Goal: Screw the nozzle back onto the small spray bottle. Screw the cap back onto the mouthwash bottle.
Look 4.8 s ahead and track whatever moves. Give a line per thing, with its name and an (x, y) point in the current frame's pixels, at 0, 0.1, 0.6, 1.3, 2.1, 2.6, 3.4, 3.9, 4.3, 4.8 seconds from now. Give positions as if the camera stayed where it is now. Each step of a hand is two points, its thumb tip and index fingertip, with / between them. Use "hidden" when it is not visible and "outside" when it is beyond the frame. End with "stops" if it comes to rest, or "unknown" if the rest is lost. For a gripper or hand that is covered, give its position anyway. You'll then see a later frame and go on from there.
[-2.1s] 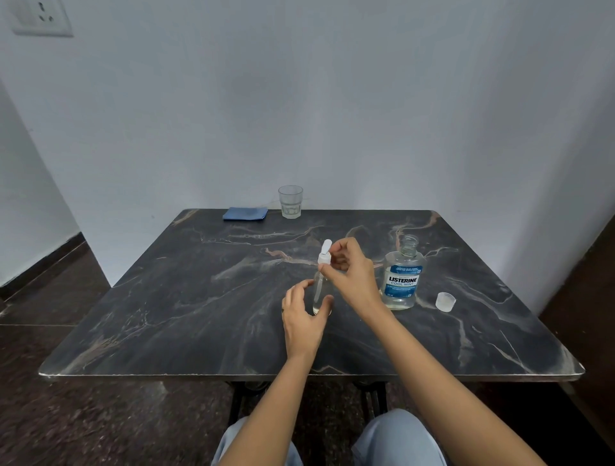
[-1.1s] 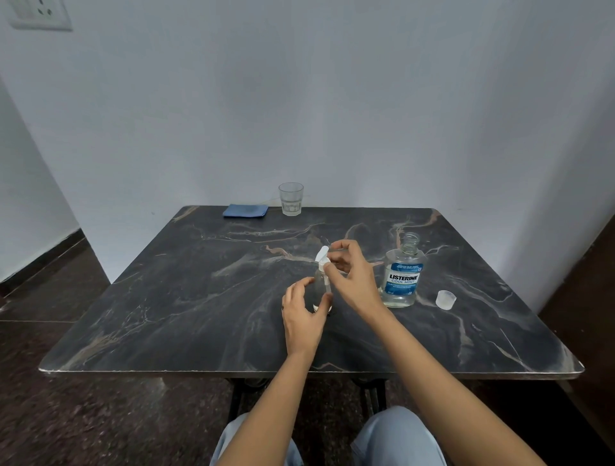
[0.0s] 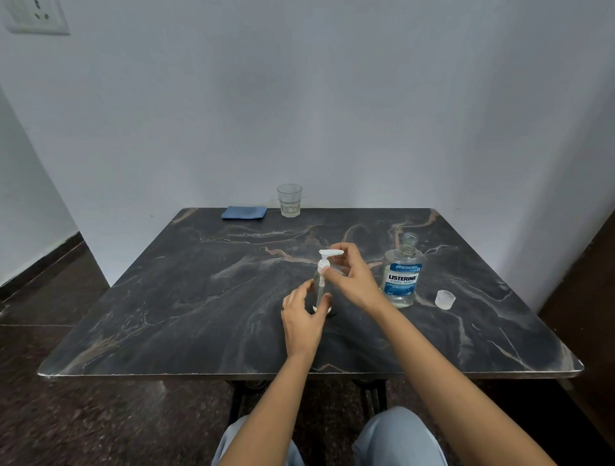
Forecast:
translucent white mouthwash cap: (444, 300) (444, 300) (444, 300) (444, 300) (444, 300) (444, 300) (444, 300) (454, 283) (437, 233) (413, 237)
left hand: (327, 293)/(314, 281) (328, 293)/(316, 282) (330, 294)/(314, 280) (333, 299)/(316, 283) (326, 295)/(311, 284) (332, 297)/(314, 289) (377, 313)/(351, 305) (403, 294)/(370, 266) (397, 294)/(389, 281) (396, 294)/(389, 283)
right hand: (323, 268)/(330, 250) (324, 268)/(328, 249) (322, 266)/(314, 258) (320, 274)/(316, 262) (322, 266)/(326, 256) (318, 270)/(322, 257) (441, 307)/(457, 291) (443, 280)/(454, 272) (430, 245)/(420, 224) (423, 238)/(398, 243)

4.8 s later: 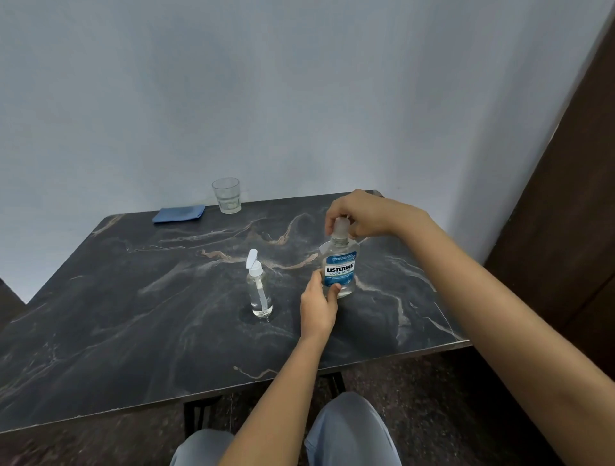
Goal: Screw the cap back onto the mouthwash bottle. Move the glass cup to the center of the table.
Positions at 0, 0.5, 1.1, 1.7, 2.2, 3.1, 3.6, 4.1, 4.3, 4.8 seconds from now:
clear glass cup: (227, 195) (227, 195) (227, 195) (227, 195) (227, 195) (227, 195) (227, 195) (227, 193) (223, 190) (194, 233)
left hand: (336, 284)/(329, 273) (336, 284)/(330, 275) (337, 284)/(328, 274) (336, 284)/(326, 275) (331, 283)/(317, 273) (219, 241)/(205, 240) (237, 203)/(208, 197) (240, 196)/(216, 189) (237, 192)/(212, 186) (213, 238)/(179, 218)
right hand: (352, 227)/(329, 233) (319, 226)/(355, 231) (332, 234)/(348, 226) (330, 214)/(349, 230) (321, 220)/(350, 232) (267, 251)/(270, 243) (259, 240)/(265, 234) (258, 240)/(263, 233) (258, 241)/(263, 233) (262, 246)/(264, 242)

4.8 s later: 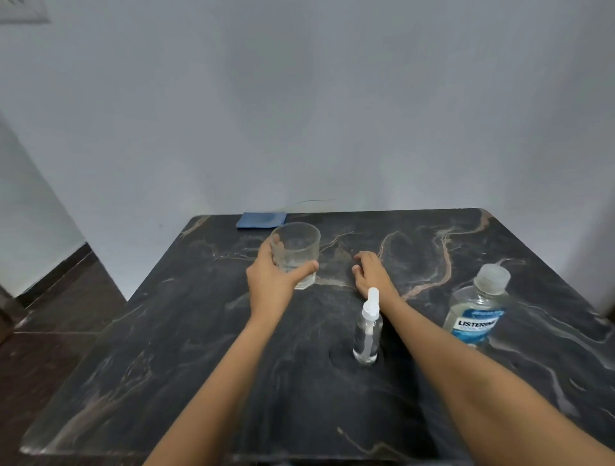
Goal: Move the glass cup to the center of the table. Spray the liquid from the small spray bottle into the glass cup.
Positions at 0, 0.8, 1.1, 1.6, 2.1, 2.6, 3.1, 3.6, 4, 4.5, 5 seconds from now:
white pump nozzle: (372, 305) (372, 305) (361, 308) (340, 304) (327, 317) (326, 317) (325, 313) (326, 313) (326, 316) (326, 316) (329, 311)
small clear spray bottle: (367, 339) (367, 339) (366, 349) (356, 351) stops
clear glass cup: (296, 254) (295, 341) (294, 339) stops
left hand: (317, 263)/(279, 234) (320, 361)/(273, 319) (319, 360)/(276, 317) stops
right hand: (356, 268)/(356, 263) (384, 333)/(376, 299) (353, 344)/(361, 303) (332, 330)/(335, 289) (328, 333)/(319, 312) (328, 334)/(317, 311) (327, 333)/(315, 304) (327, 332)/(317, 307) (327, 332)/(318, 311) (328, 334)/(318, 311) (329, 330)/(319, 301)

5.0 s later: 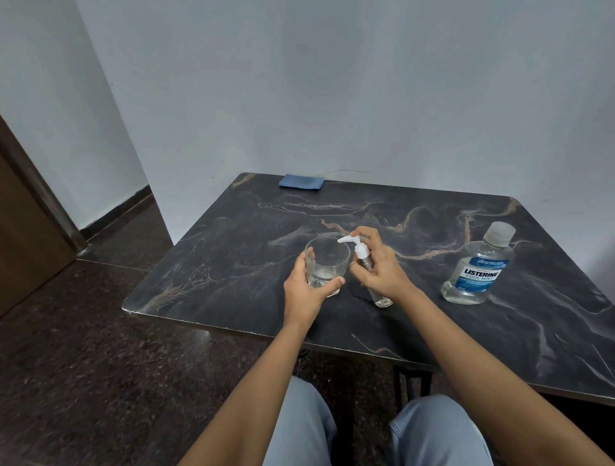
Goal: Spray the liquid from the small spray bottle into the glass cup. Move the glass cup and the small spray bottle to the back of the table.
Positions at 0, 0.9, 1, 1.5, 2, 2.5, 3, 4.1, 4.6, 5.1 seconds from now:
white pump nozzle: (357, 245) (359, 251) (359, 252) (387, 243) (391, 232) (407, 163) (397, 153) (387, 156) stops
small clear spray bottle: (375, 283) (376, 287) (375, 288) (389, 286) (389, 271) (396, 196) (390, 179) (383, 181) stops
clear glass cup: (327, 263) (325, 265) (325, 265) (327, 265) (331, 254) (349, 184) (348, 175) stops
left hand: (344, 281)/(315, 248) (343, 281)/(313, 248) (343, 281)/(313, 248) (345, 278)/(311, 250) (350, 261)/(314, 240) (365, 188)/(337, 175) (360, 178)/(337, 167) (357, 189)/(333, 184) (365, 226)/(349, 220) (382, 255)/(366, 250)
right hand: (355, 262)/(351, 235) (356, 265)/(353, 246) (355, 265)/(353, 246) (370, 263)/(383, 232) (373, 264)/(385, 244) (384, 188)/(399, 178) (382, 172)/(396, 160) (375, 195)/(399, 182) (391, 239)/(409, 219) (451, 279)/(520, 273)

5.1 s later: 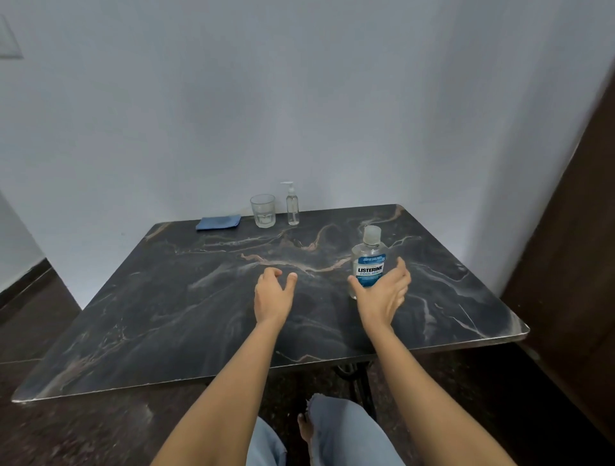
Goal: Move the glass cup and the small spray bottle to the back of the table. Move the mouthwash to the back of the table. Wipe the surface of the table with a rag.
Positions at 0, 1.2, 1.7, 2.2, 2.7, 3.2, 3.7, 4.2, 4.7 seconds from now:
translucent white mouthwash cap: (372, 234) (349, 168) (346, 173) stops
Listerine mouthwash bottle: (369, 267) (348, 191) (345, 195) stops
blue folded rag: (218, 223) (218, 223) (218, 223) (218, 223) (218, 223) (257, 226) (342, 265) (390, 312) (380, 321)
left hand: (291, 272)/(279, 271) (284, 227)/(276, 225) (263, 231)/(255, 229) (210, 249)/(203, 251) (212, 245)/(206, 249) (223, 257)/(219, 259) (284, 282)/(280, 282) (347, 316)/(341, 314) (349, 305)/(346, 301)
right hand: (350, 279)/(397, 262) (336, 199)/(352, 188) (334, 204)/(357, 194) (241, 232)/(239, 232) (233, 232)/(231, 226) (268, 215)/(267, 210) (355, 237)/(346, 231) (397, 294)/(409, 279) (370, 323)/(369, 293)

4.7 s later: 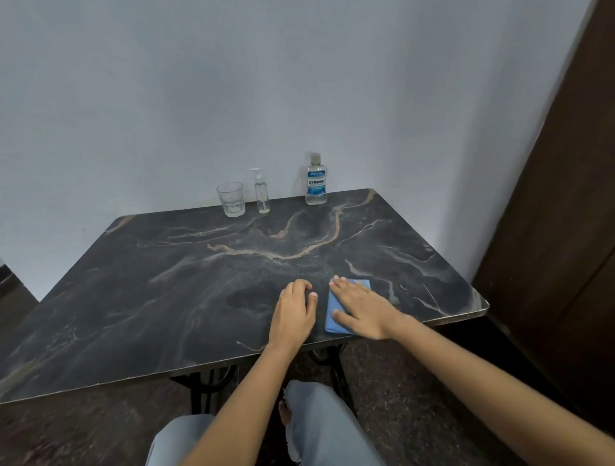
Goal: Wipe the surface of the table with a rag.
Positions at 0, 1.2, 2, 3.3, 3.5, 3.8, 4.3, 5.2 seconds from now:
blue folded rag: (345, 306) (393, 279) (355, 304) (307, 265) (343, 247) (286, 288) (294, 301) (268, 279)
left hand: (312, 291)/(310, 287) (317, 286)/(316, 292) (303, 293)/(303, 293) (218, 287)/(218, 293) (219, 287)/(219, 294) (216, 288)/(217, 294) (210, 286)/(214, 292) (176, 301)/(181, 306)
right hand: (334, 307)/(335, 278) (381, 273)/(382, 257) (349, 305)/(336, 283) (303, 268)/(296, 253) (333, 245)/(331, 233) (277, 291)/(267, 273) (281, 304)/(271, 283) (256, 279)/(252, 262)

